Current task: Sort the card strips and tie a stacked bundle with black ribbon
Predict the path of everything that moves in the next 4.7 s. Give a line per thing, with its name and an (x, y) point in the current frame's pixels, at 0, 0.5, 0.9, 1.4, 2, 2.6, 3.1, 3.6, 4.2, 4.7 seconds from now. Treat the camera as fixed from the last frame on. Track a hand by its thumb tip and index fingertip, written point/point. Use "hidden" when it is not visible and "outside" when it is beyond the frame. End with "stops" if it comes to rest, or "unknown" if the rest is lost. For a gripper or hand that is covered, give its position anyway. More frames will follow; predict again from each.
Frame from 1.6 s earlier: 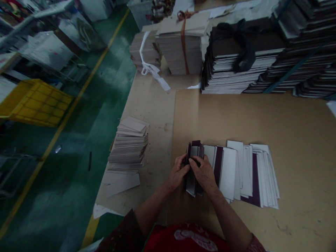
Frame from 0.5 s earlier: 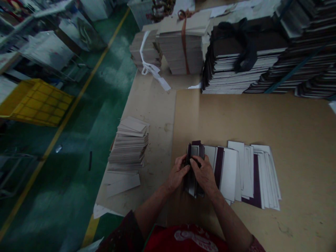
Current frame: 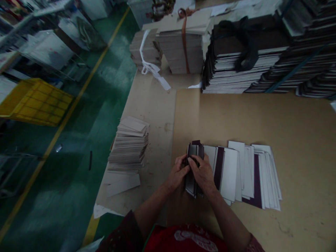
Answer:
stack of white and maroon card strips: (222, 172) (222, 172) (221, 172) (221, 172) (223, 171) (223, 172) (230, 172) (222, 172) (197, 168) (172, 164)
left hand: (189, 166)/(188, 155) (189, 166)/(188, 155) (190, 166)/(188, 155) (189, 165)/(188, 155) (191, 169)/(187, 156) (193, 170)/(186, 154) (210, 175)/(197, 154) (211, 175)/(196, 154) (193, 171)/(179, 151) (165, 159)/(152, 148)
right hand: (191, 159)/(190, 156) (194, 159)/(193, 153) (190, 159)/(191, 153) (192, 159)/(191, 154) (190, 158)/(191, 154) (197, 162)/(205, 147) (265, 168)/(274, 163) (243, 161)/(247, 167) (201, 164)/(206, 163) (178, 161)/(189, 150)

